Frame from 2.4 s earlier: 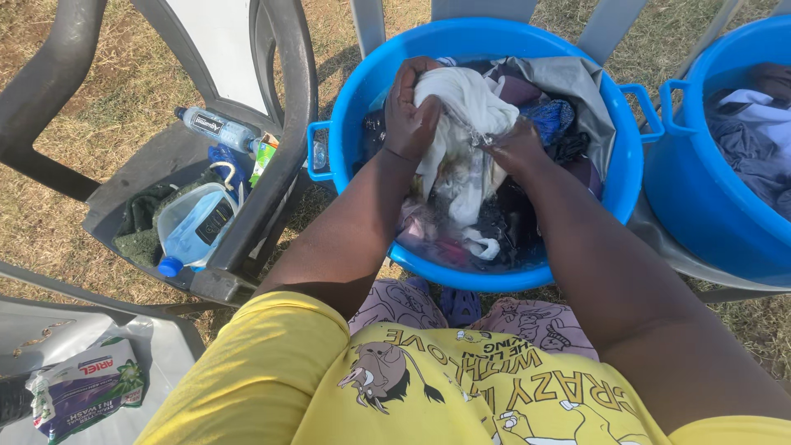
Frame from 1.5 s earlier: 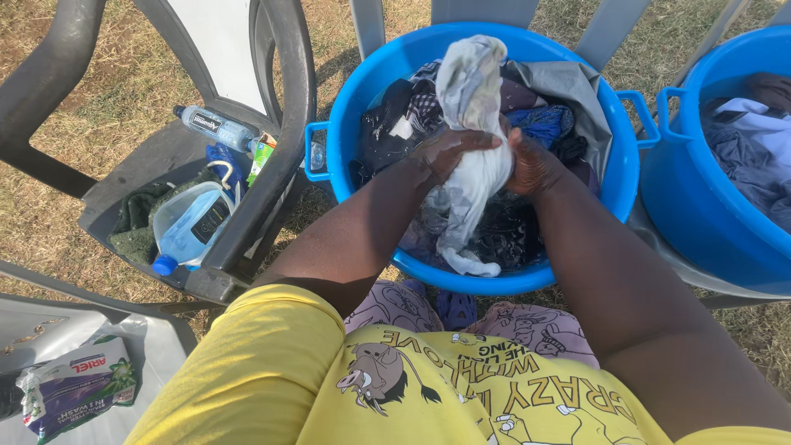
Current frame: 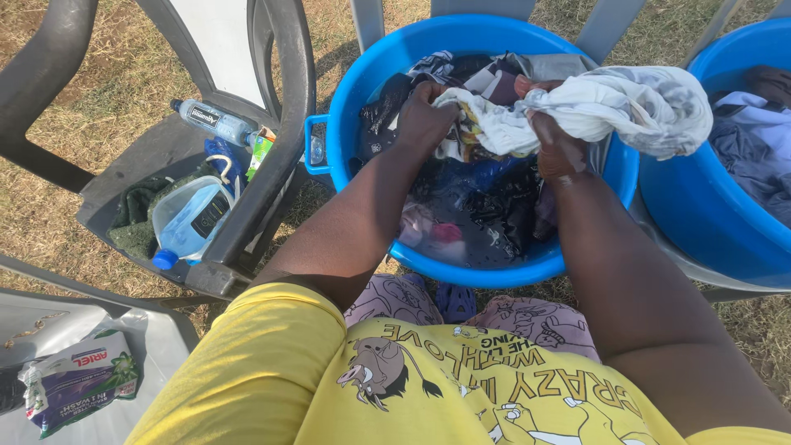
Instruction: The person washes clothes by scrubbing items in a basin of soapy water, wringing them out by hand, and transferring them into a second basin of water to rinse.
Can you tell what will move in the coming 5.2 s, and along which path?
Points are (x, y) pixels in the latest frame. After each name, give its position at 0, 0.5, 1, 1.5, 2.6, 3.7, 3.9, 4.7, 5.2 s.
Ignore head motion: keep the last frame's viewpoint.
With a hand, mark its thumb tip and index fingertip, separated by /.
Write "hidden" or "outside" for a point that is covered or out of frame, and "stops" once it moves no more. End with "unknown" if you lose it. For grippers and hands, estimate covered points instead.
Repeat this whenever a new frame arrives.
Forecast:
white garment with colourful print: (581, 111) (565, 117) (615, 121) (567, 140) (583, 121) outside (744, 162) stops
pink garment with red trim: (430, 230) (430, 230) (430, 230) (430, 230) (430, 230) (430, 230) (430, 230) (445, 191) (440, 146)
left hand: (458, 115)/(454, 101) (505, 155)/(501, 85) (483, 137)/(485, 140) (521, 163)/(510, 116) (508, 185)/(504, 164) (699, 213)/(682, 163) (660, 223)/(666, 159) (432, 139)/(423, 138) (414, 105)/(407, 90)
right hand: (536, 108)/(544, 82) (501, 142)/(508, 114) (571, 110)/(574, 77) (512, 127)/(517, 104) (525, 130)/(522, 123) outside outside (472, 162)/(472, 157) (451, 202)/(448, 187)

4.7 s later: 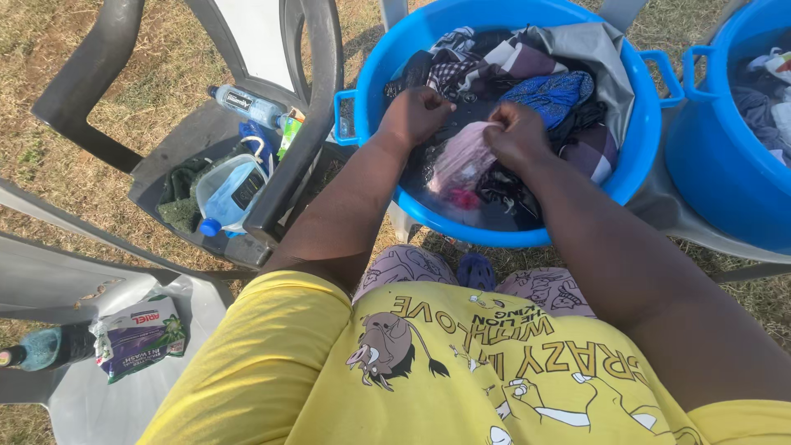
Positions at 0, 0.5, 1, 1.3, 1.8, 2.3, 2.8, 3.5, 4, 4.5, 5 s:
pink garment with red trim: (462, 161) (457, 111) (469, 115) (492, 119) (497, 90) (473, 106) (491, 124) (530, 84) (764, 112) (782, 148) (782, 148)
left hand: (449, 107)/(440, 106) (430, 69)/(423, 53) (468, 156)/(470, 108) (479, 155)/(484, 99) (496, 102)/(504, 73) (420, 55)/(455, 62) (513, 110)/(523, 81) (537, 118)/(511, 56) (619, 211)/(640, 129) (555, 163)/(568, 131) (416, 146)/(414, 133)
right hand: (491, 131)/(491, 125) (468, 173)/(465, 157) (493, 140)/(504, 108) (497, 122)/(503, 99) (476, 133)/(476, 103) (492, 149)/(478, 137) (487, 141)/(477, 124) (504, 116)/(520, 93) (744, 114)/(726, 103) (592, 120)/(607, 104) (436, 172)/(442, 147)

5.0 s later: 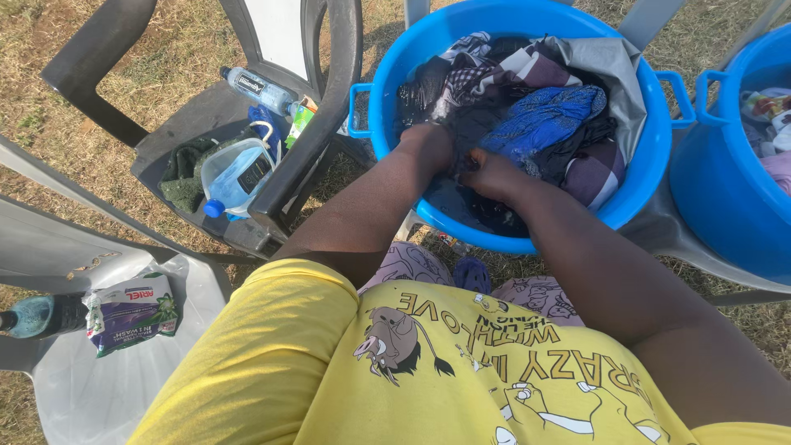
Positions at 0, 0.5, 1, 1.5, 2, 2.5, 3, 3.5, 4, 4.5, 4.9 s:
striped garment with peach pad: (467, 48) (467, 48) (450, 58) (465, 46) (530, 100) (522, 132) (525, 124) (520, 125) (522, 101) (653, 123) outside
blue patterned garment: (541, 120) (536, 118) (529, 134) (537, 132) (555, 126) stops
left hand: (444, 151)/(442, 139) (489, 153)/(492, 128) (468, 117)/(457, 80) (465, 63)/(455, 34) (539, 93)/(532, 89) (546, 91)/(528, 100) (548, 106)/(536, 98) (543, 96)/(553, 96) (536, 94)/(533, 76) (630, 152)/(624, 88) (651, 188)/(680, 142)
right hand: (461, 178)/(468, 155) (527, 142)/(530, 134) (493, 195)/(499, 182) (508, 154)/(515, 126) (559, 83)/(514, 98) (556, 102)/(546, 100) (507, 139)/(495, 122) (487, 159)/(480, 147) (487, 144)/(499, 119) (632, 132)/(633, 116) outside

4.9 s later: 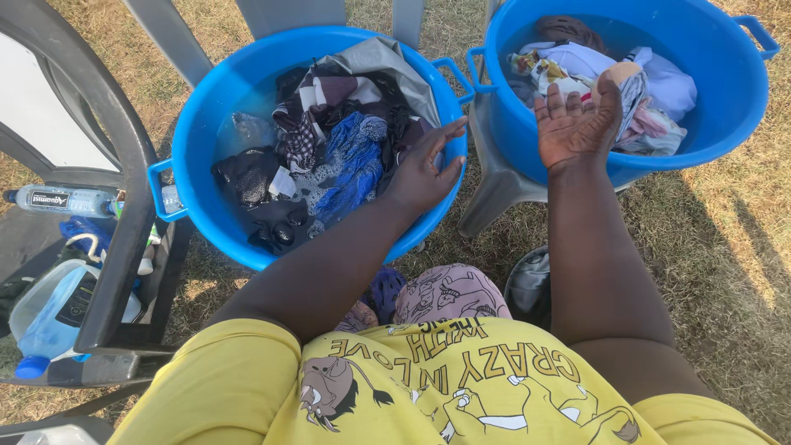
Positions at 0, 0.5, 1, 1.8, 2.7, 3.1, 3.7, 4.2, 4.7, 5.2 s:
striped garment with peach pad: (625, 94) (593, 105) stops
black garment with white lettering: hidden (375, 225) (358, 204) (376, 146) (351, 159) (326, 149) (340, 127) (342, 119) (324, 114) (319, 107)
blue patterned garment: (350, 164) (356, 141) (343, 145) (320, 152) stops
left hand: (465, 161)/(465, 117) (367, 176)/(356, 137) (351, 175)/(344, 167) (375, 155)/(361, 125) (346, 130)/(294, 85) (364, 177)/(360, 134) (361, 127)/(342, 90) (384, 157)/(334, 92) (381, 157)/(383, 156) (364, 118)/(342, 95)
right hand: (605, 79)/(584, 89) (364, 203)/(351, 152) (366, 183)/(363, 171) (407, 77)/(401, 82) (371, 125)/(380, 115) (383, 167)/(382, 148) (371, 128)/(377, 84) (369, 84)/(354, 80) (373, 95)/(330, 92) (339, 185)/(328, 158)

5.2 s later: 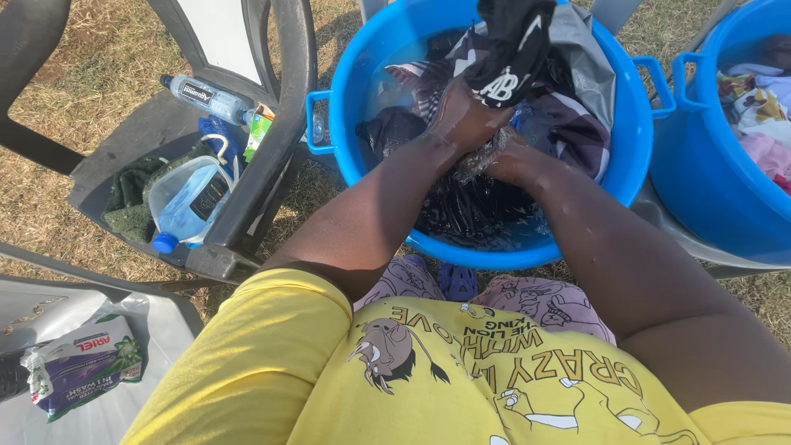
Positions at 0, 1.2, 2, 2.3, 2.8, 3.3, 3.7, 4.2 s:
black garment with white lettering: (501, 80) (574, 118) (577, 111) (583, 112) outside (783, 122) stops
blue patterned garment: (476, 127) (476, 127) (476, 127) (476, 127) (476, 127) (476, 127) (477, 148) (476, 165)
left hand: (516, 104)/(501, 74) (502, 111)/(518, 86) (516, 176)/(520, 163) (513, 193)/(519, 181) (633, 164)/(631, 111) (619, 177)/(640, 134) (462, 164)/(465, 132) (463, 175)/(467, 162)
right hand: (458, 164)/(454, 133) (496, 128)/(527, 61) (537, 124)/(534, 98) (540, 139)/(532, 109) (724, 71)/(717, 70) (703, 108)/(731, 95) (470, 142)/(478, 119) (487, 148)/(496, 141)

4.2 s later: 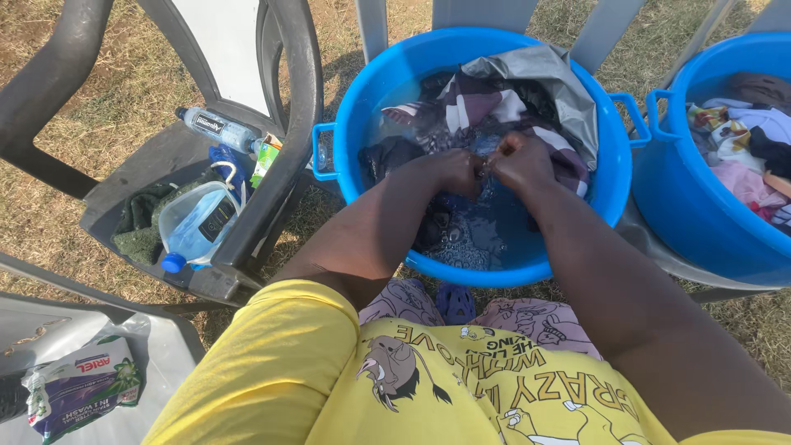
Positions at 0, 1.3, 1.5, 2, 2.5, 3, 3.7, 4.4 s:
purple and white patterned cloth: (482, 109) (498, 102) (481, 132) (476, 118) (498, 88) (548, 75) (631, 81) (673, 89)
blue patterned garment: (484, 179) (473, 225) stops
left hand: (469, 189)/(473, 177) (449, 78)/(435, 60) (453, 125)/(442, 74) (465, 118)/(459, 92) (518, 94)/(494, 36) (535, 147)/(519, 83) (557, 161)/(535, 32) (527, 166)/(530, 161)
right hand: (493, 163)/(501, 156) (561, 73)/(561, 48) (501, 164)/(506, 107) (485, 163)/(499, 135) (474, 133)/(489, 75) (546, 112)/(549, 66) (506, 141)/(525, 77) (573, 108)/(572, 82)

